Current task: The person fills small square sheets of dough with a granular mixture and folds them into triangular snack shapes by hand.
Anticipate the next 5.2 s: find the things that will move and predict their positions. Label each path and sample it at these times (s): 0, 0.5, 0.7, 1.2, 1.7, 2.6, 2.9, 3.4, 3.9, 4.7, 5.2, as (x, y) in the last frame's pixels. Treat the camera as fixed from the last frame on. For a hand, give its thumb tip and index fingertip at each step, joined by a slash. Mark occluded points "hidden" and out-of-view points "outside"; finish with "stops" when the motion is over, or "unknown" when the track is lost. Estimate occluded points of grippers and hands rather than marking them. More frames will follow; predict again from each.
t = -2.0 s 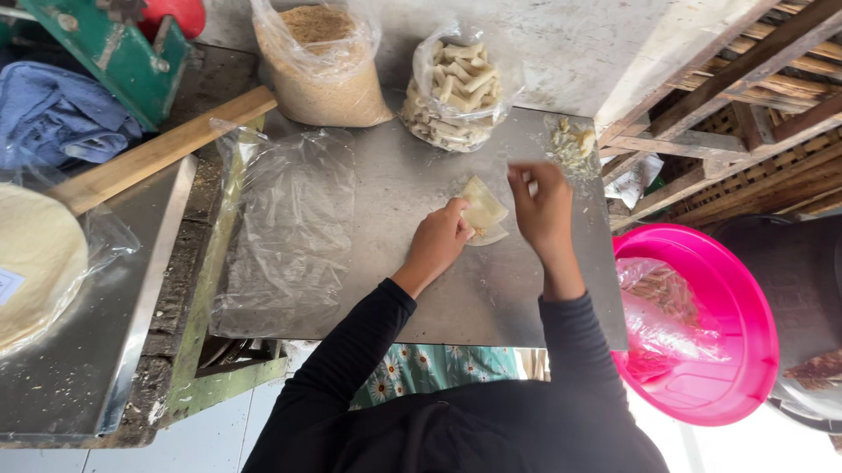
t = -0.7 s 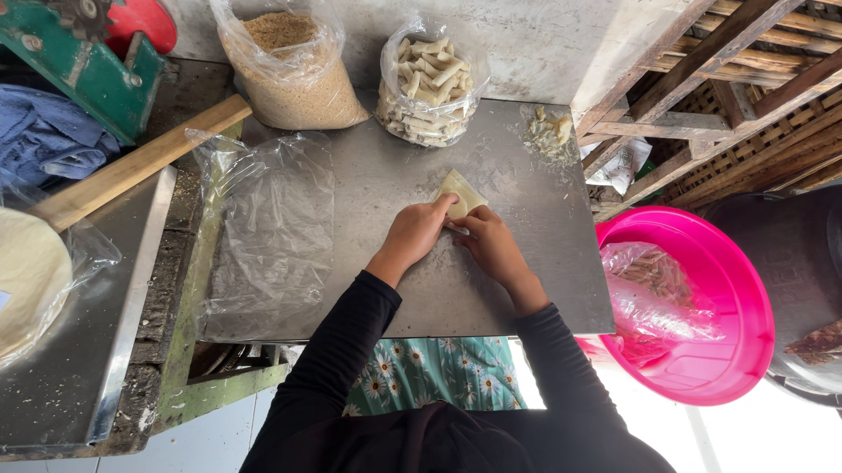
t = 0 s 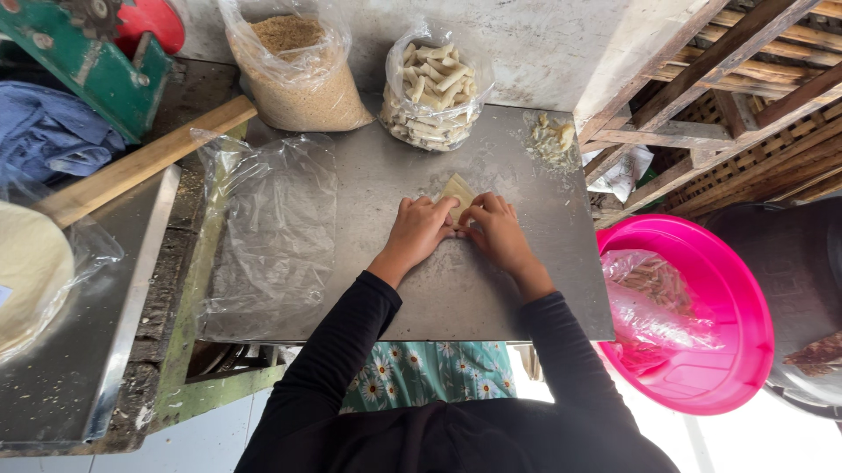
pale dough wrapper: (457, 214) (456, 208) (455, 206) (455, 202) (455, 199) (451, 192) (450, 187) hidden hidden hidden hidden
clear plastic spoon: hidden hidden hidden hidden hidden hidden hidden hidden (312, 40) (327, 15) (480, 145)
left hand: (455, 230)/(456, 205) (452, 216)/(454, 194) (454, 215)/(451, 195) (454, 211)/(449, 191) (452, 210)/(451, 189) (444, 203)/(443, 183) (443, 196)/(437, 173) (444, 212)/(429, 181) (440, 204)/(430, 187) (438, 207)/(430, 184) (438, 215)/(431, 188)
right hand: (464, 233)/(463, 223) (462, 217)/(463, 212) (463, 214)/(464, 211) (462, 210)/(464, 208) (464, 212)/(461, 206) (457, 204)/(458, 199) (452, 208)/(455, 199) (450, 38)/(459, 25) (321, 35)/(320, 31) (369, 22)/(367, 24) (516, 152)/(511, 155)

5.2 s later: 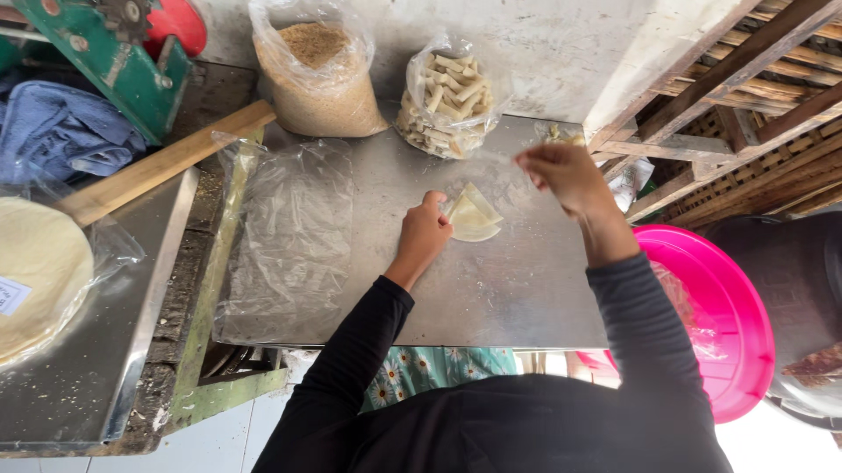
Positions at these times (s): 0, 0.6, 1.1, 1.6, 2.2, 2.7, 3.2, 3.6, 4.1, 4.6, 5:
clear plastic spoon: (493, 158) (487, 231) (415, 143) (327, 37) (354, 39) (477, 182) (486, 242) (495, 186) hidden hidden hidden
right hand: (529, 164)/(523, 167) (518, 237)/(515, 232) (534, 217)/(525, 208) (354, 27)/(353, 29) (394, 43)/(392, 44) (521, 192)/(516, 190) (530, 254)/(520, 243) (514, 180)/(520, 183) (419, 91)/(421, 72) (486, 243)/(491, 233) (468, 240)/(466, 233)

